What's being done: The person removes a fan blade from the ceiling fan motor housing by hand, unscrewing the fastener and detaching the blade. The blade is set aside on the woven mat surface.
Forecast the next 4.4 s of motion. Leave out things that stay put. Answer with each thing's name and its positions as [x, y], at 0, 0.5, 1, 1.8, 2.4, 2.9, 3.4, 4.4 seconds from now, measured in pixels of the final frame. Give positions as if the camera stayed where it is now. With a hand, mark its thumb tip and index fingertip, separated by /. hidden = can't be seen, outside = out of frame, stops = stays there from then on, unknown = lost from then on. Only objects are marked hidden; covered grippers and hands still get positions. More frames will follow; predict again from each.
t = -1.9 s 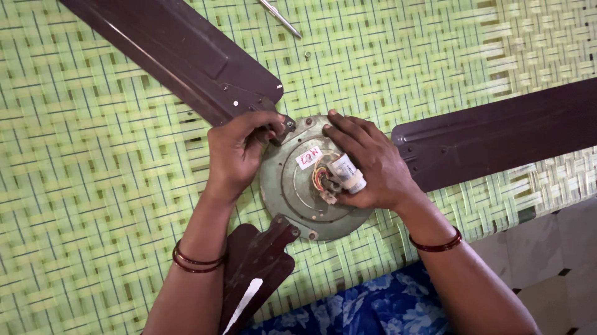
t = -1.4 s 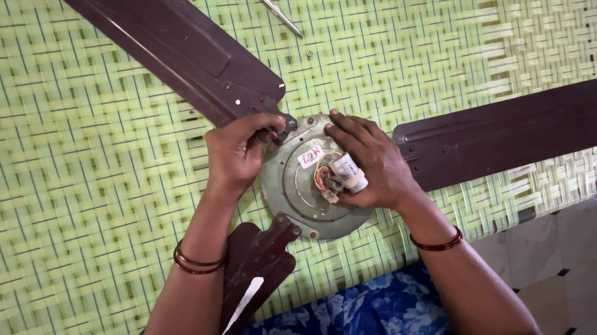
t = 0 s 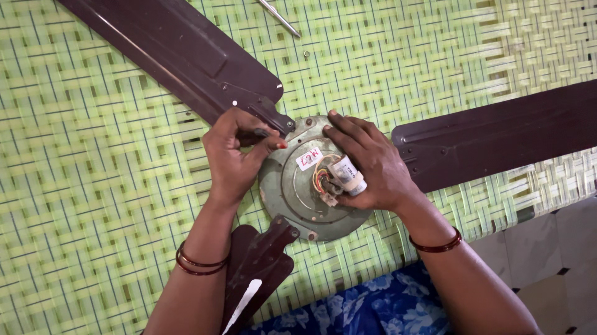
left hand: [278, 133]/[263, 129] [279, 135]/[258, 135] [284, 134]/[264, 141] [265, 121]/[259, 110] [273, 132]/[257, 132] [271, 135]/[267, 128] [271, 136]/[270, 130] [275, 132]/[271, 111]

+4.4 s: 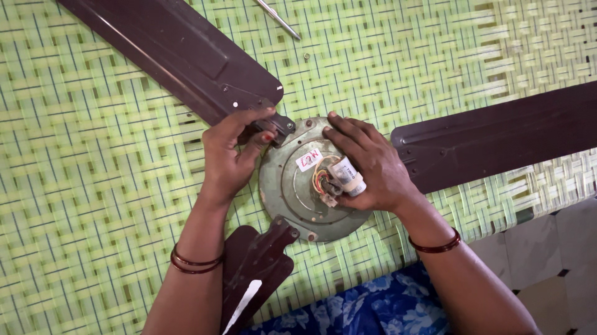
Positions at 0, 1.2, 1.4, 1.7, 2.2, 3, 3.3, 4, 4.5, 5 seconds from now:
left hand: [275, 133]/[271, 112] [266, 127]/[265, 102] [265, 126]/[266, 104] [267, 128]/[260, 99] [264, 125]/[265, 103] [260, 123]/[259, 108] [260, 124]/[259, 107] [266, 140]/[273, 132] [262, 143]/[273, 134] [272, 134]/[276, 117]

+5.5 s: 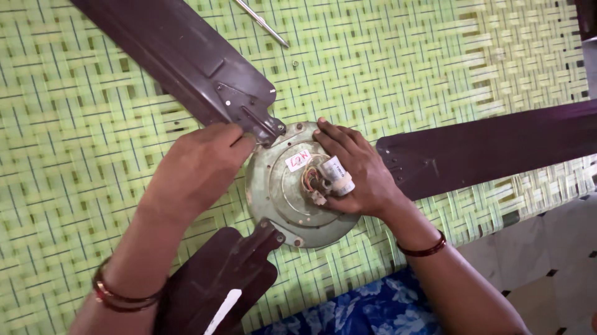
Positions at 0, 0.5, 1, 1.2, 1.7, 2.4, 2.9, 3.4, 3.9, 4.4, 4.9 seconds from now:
small black-handled screwdriver: [256, 143] [254, 140] [248, 140] [249, 140] [250, 142] [252, 138] [254, 136] [247, 141] [249, 142] [246, 141] [243, 140]
left hand: [233, 153]/[239, 149] [227, 157]/[232, 151] [221, 152]/[229, 147] [220, 152]/[228, 145] [221, 155]/[229, 146] [246, 150]/[238, 151] [236, 141]/[232, 145] [242, 144]/[230, 125] [233, 146]/[231, 132] [237, 151]/[238, 148] [238, 156]/[226, 141]
right hand: [318, 195]/[316, 132] [309, 201]/[316, 133] [310, 203]/[315, 134] [308, 203]/[315, 134] stops

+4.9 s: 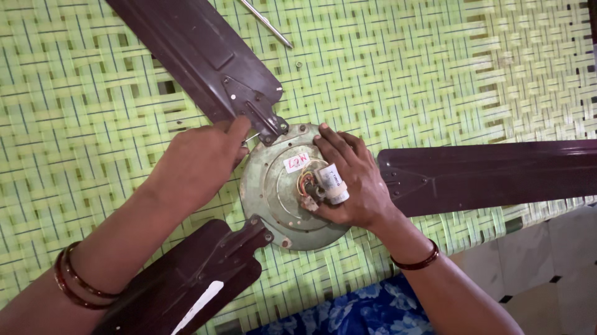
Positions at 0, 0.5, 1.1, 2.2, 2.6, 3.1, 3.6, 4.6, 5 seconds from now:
small black-handled screwdriver: [247, 140] [239, 128] [238, 129] [244, 134] [244, 141] [243, 141] [242, 137] [234, 133] [237, 135]
left hand: [242, 155]/[231, 140] [249, 137]/[247, 124] [246, 132]/[241, 122] [257, 138]/[251, 128] [257, 145]/[250, 136] [258, 146]/[247, 132] [252, 141]/[250, 126] [238, 134]/[235, 124] [246, 138]/[244, 123]

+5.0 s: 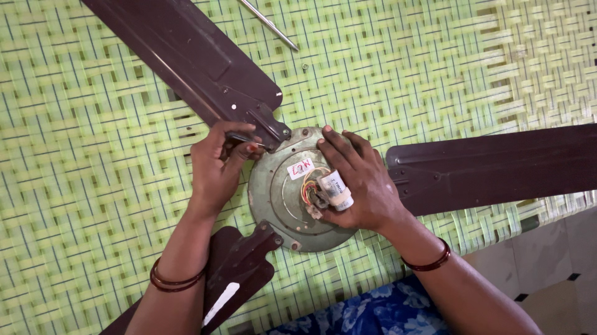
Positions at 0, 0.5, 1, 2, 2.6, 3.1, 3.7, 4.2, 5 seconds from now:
small black-handled screwdriver: [245, 140] [247, 142] [251, 139] [251, 141] [254, 140] [254, 137] [259, 141] [262, 143] [257, 140]
left hand: [254, 142]/[252, 128] [262, 145]/[254, 124] [261, 144]/[255, 133] [263, 143]/[258, 135] [258, 144]/[263, 134] [254, 135]/[254, 116] [256, 142]/[267, 131] [275, 146]/[268, 136] [272, 143]/[261, 130]

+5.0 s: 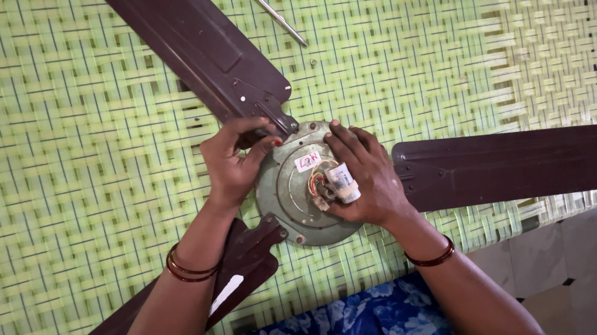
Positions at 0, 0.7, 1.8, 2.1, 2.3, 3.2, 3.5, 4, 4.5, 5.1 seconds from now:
left hand: [276, 137]/[265, 123] [275, 135]/[260, 123] [259, 131]/[261, 99] [261, 130]/[261, 98] [259, 128]/[259, 96] [256, 124]/[242, 93] [257, 123]/[254, 108] [261, 126]/[256, 109] [269, 132]/[263, 120] [279, 137]/[263, 130]

